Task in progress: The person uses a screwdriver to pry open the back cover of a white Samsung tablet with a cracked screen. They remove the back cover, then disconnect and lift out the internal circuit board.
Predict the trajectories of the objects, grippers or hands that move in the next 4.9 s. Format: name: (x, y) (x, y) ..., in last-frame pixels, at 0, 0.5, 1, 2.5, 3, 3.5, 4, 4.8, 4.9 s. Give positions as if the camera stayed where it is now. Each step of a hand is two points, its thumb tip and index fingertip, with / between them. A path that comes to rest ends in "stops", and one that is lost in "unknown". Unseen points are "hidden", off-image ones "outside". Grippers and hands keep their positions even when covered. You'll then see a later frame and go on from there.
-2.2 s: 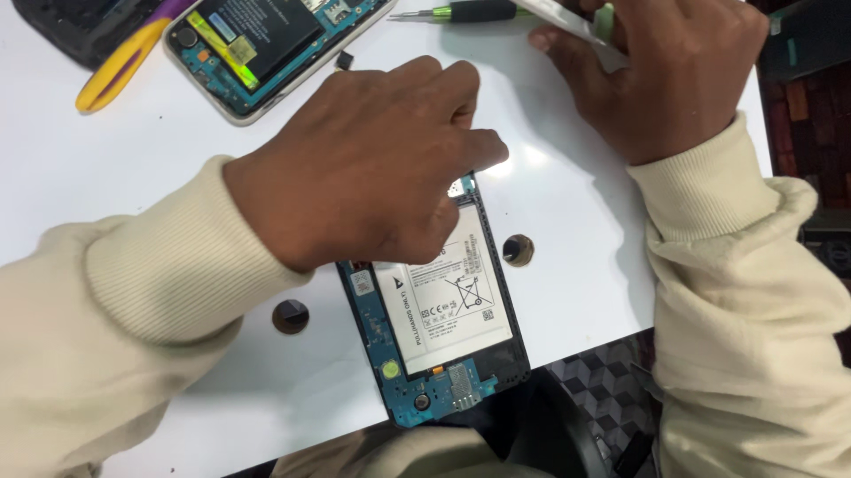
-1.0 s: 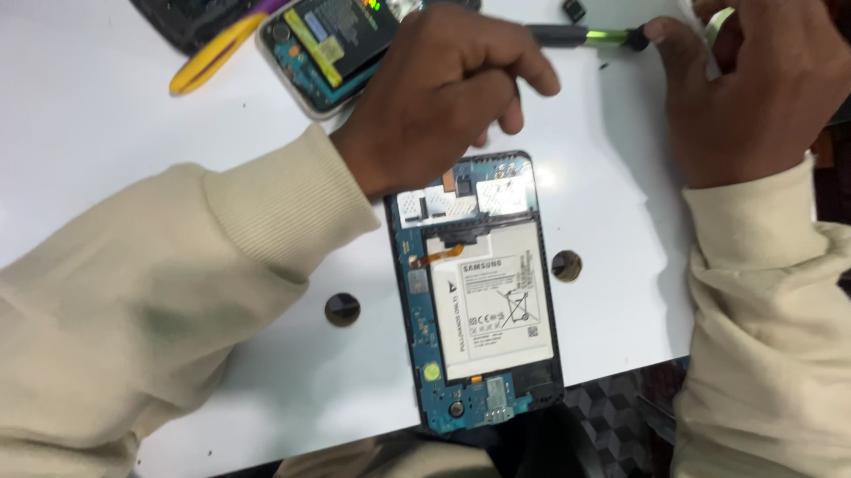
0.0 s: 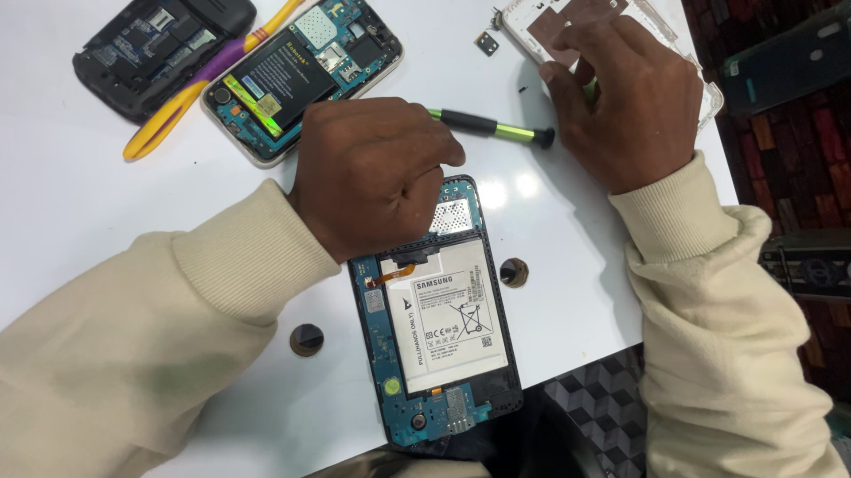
teal L-shaped circuit board: (372, 281) (372, 281) (372, 281) (372, 281) (372, 281) (372, 281) (372, 281) (372, 281) (412, 243)
white tablet back cover: (625, 46) (588, 97) stops
green and black screwdriver: (471, 123) (469, 169) (452, 162) stops
small black square part with orange edge: (487, 44) (487, 44) (492, 49) (484, 93) stops
left hand: (418, 149)/(442, 160) (429, 135)/(444, 156) (444, 133)/(454, 152) unknown
right hand: (551, 71)/(563, 48) (521, 58)/(523, 50) (520, 46)/(519, 47) (630, 152)/(644, 157) (663, 142)/(668, 150) (454, 196)/(458, 179) (496, 177)/(496, 177) (462, 205)/(464, 208) (458, 210)/(461, 209)

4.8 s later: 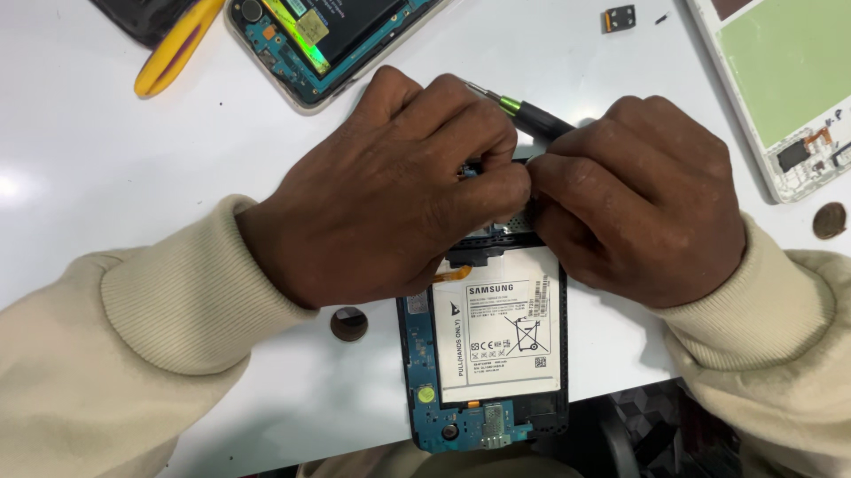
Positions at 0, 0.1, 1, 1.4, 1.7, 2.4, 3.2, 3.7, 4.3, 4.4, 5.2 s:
teal L-shaped circuit board: (485, 231) (479, 226) (456, 223) (462, 219) (458, 219) (400, 279) (485, 234) (488, 229) (488, 235) (488, 236) (494, 226)
opened Samsung tablet body with white battery: (484, 308) (484, 308) (443, 303) stops
small black camera module: hidden hidden hidden hidden hidden hidden (598, 191) (526, 200) (531, 210) stops
left hand: (491, 232)/(492, 199) (487, 245)/(486, 203) (454, 196)/(459, 209) (447, 187)/(462, 205) (471, 206)/(475, 181) (421, 241)/(423, 251) (448, 207)/(440, 208) (484, 204)/(496, 198) (493, 207)/(503, 191) (491, 221)/(496, 207) (437, 224)/(497, 215)
right hand: (542, 172)/(548, 180) (536, 177)/(544, 180) (529, 183)/(532, 185) (569, 183)/(572, 169) (570, 184)/(586, 162) (582, 150)/(571, 134) (587, 190)/(608, 157) (521, 196)/(536, 165) (522, 213)/(531, 188) (519, 229)/(541, 200) (542, 190)/(544, 199)

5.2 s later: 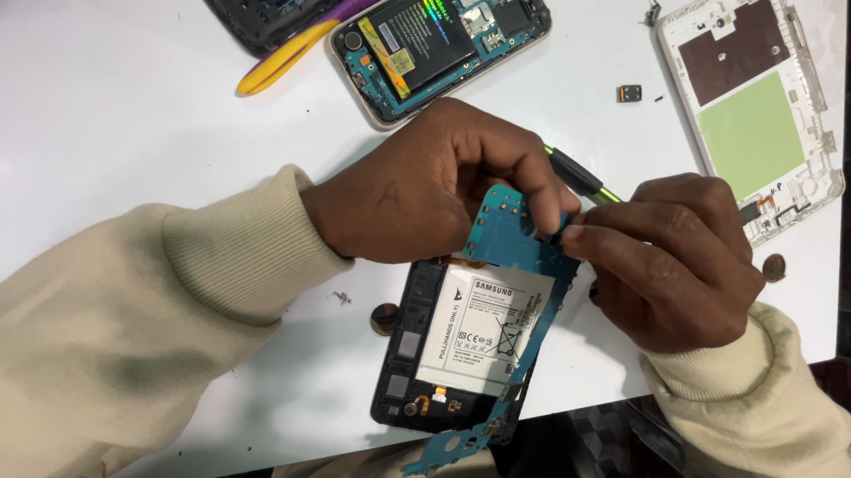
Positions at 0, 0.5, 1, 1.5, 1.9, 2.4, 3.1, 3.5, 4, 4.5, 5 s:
teal L-shaped circuit board: (529, 247) (526, 244) (527, 242) (525, 249) (522, 246) (520, 245) (527, 252) (532, 246) (536, 242) (533, 266) (572, 287)
small black camera module: (558, 236) (556, 240) (553, 238) (552, 241) (549, 242) (555, 242) (573, 234) (569, 233) (567, 234) (575, 240) (595, 228)
left hand: (475, 242)/(539, 236) (525, 237)/(532, 229) (531, 227)/(532, 218) (534, 222)/(538, 215) (534, 227)/(536, 223) (535, 234)/(540, 222) (534, 232)/(562, 206) (522, 218)/(552, 210) (497, 199)/(553, 206) (531, 241)/(560, 216) (556, 272)/(558, 245)
right hand: (566, 223)/(573, 229) (553, 227)/(562, 225) (553, 234)/(565, 230) (569, 241)/(562, 247) (551, 248)/(566, 237) (556, 257)/(567, 251) (588, 236)/(595, 238) (578, 237)/(588, 233) (567, 248)/(589, 234) (577, 235)/(593, 233) (607, 230)/(608, 210)

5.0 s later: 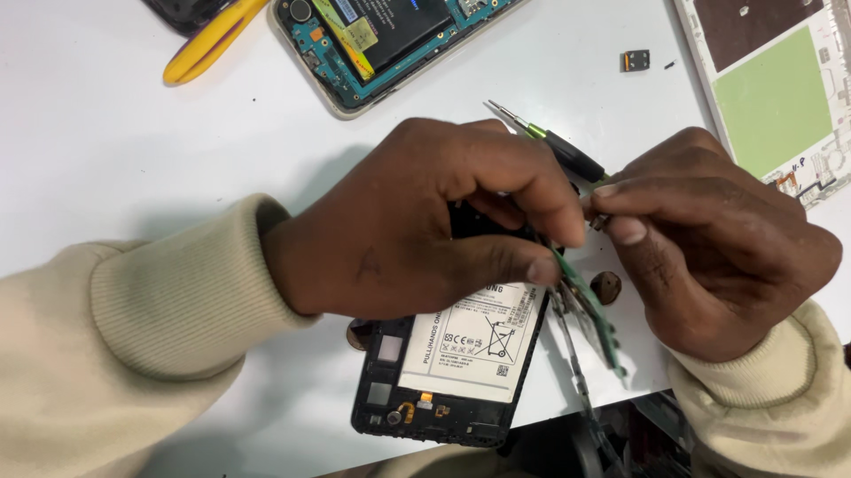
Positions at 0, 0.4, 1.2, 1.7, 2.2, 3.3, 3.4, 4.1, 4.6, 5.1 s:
teal L-shaped circuit board: (574, 299) (549, 278) (513, 237) (508, 247) (504, 253) (491, 269) (490, 268) (486, 273) (487, 274) (493, 268)
small black camera module: (600, 220) (605, 202) (624, 197) (554, 205) (543, 205) (530, 226) (529, 224) (530, 229) (533, 230) (597, 217)
left hand: (557, 283)/(558, 247) (569, 245)/(568, 227) (497, 187)/(559, 135) (520, 185)/(563, 149) (489, 181)/(574, 147) (477, 191)/(558, 180) (483, 196)/(552, 181) (479, 201)/(549, 190) (470, 201)/(559, 194) (470, 197)/(567, 184)
right hand: (614, 223)/(615, 200) (621, 219)/(618, 177) (642, 193)/(640, 181) (565, 197)/(560, 189) (550, 209)/(560, 188) (533, 237)/(545, 219) (530, 236)/(543, 222) (537, 238)/(549, 222) (534, 234)/(548, 203) (607, 205)/(612, 207)

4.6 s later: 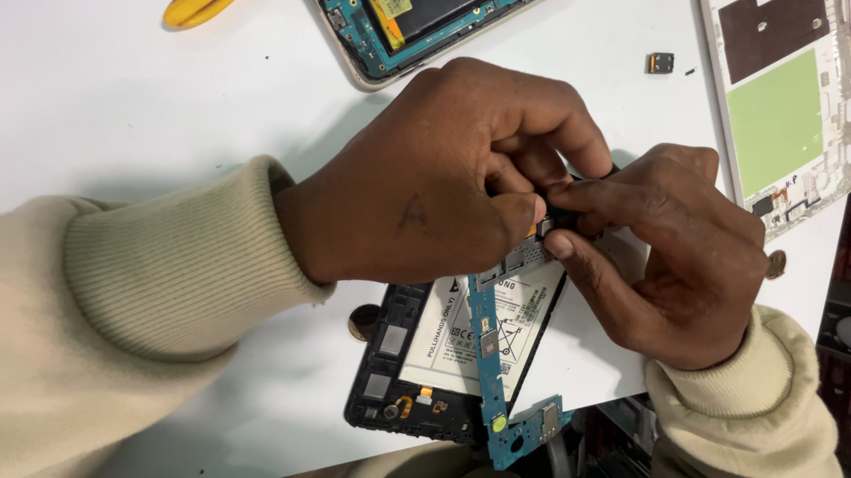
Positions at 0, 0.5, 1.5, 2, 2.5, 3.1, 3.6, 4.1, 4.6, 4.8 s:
teal L-shaped circuit board: (505, 268) (512, 263) (545, 233) (551, 246) (537, 218) (497, 165) (532, 178) (552, 183) (552, 142) (549, 117)
small black camera module: (547, 227) (611, 219) (621, 184) (540, 177) hidden hidden hidden (558, 157) (548, 95) (538, 83)
left hand: (494, 191)/(588, 191) (493, 187)/(596, 181) (492, 153)/(527, 173) (522, 190)/(563, 153) (515, 190)/(496, 166) (492, 207)/(506, 133) (515, 183)/(547, 102) (556, 200)/(577, 111) (535, 134)/(553, 8) (536, 123)/outside
right hand: (546, 231)/(566, 200) (621, 207)/(628, 210) (653, 175)/(651, 173) (559, 188)/(577, 181) (537, 202)/(550, 164) (516, 181)/(522, 138) (548, 194)/(543, 141) (571, 185)/(589, 146) (554, 122)/(573, 82) (540, 101)/(562, 57)

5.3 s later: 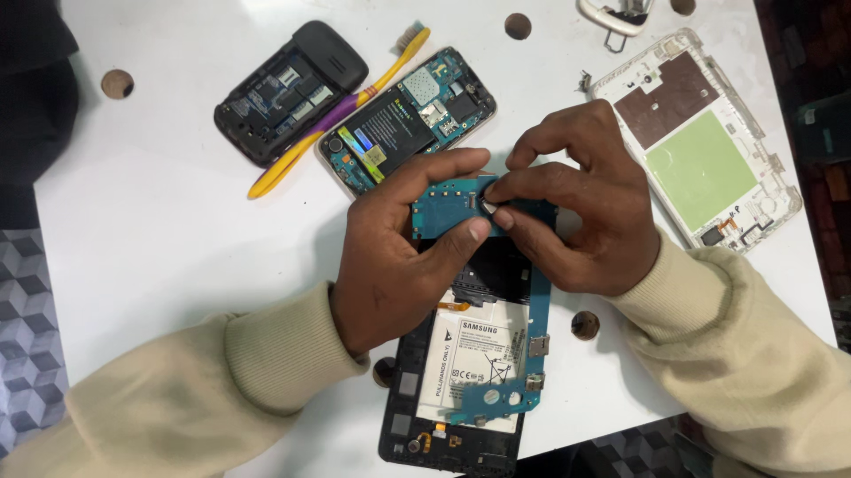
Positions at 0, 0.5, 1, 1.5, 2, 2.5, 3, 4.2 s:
teal L-shaped circuit board: (503, 226) (499, 231) (499, 229) (497, 230) (492, 232) (488, 236) (489, 236) (499, 222)
small black camera module: (488, 206) (492, 216) (491, 207) (491, 207) (486, 211) (482, 214) (486, 216) (509, 188)
left hand: (485, 227)/(480, 161) (480, 229)/(489, 175) (480, 231)/(488, 175) (483, 232)/(494, 175) (474, 217)/(483, 166) (464, 217)/(453, 213) (466, 220)/(468, 196) (463, 236)/(471, 182)
right hand: (503, 217)/(501, 196) (499, 230)/(494, 202) (497, 220)/(504, 193) (496, 215)/(502, 191) (485, 226)/(493, 200) (492, 224)/(493, 202) (501, 226)/(499, 208) (528, 188)/(522, 175)

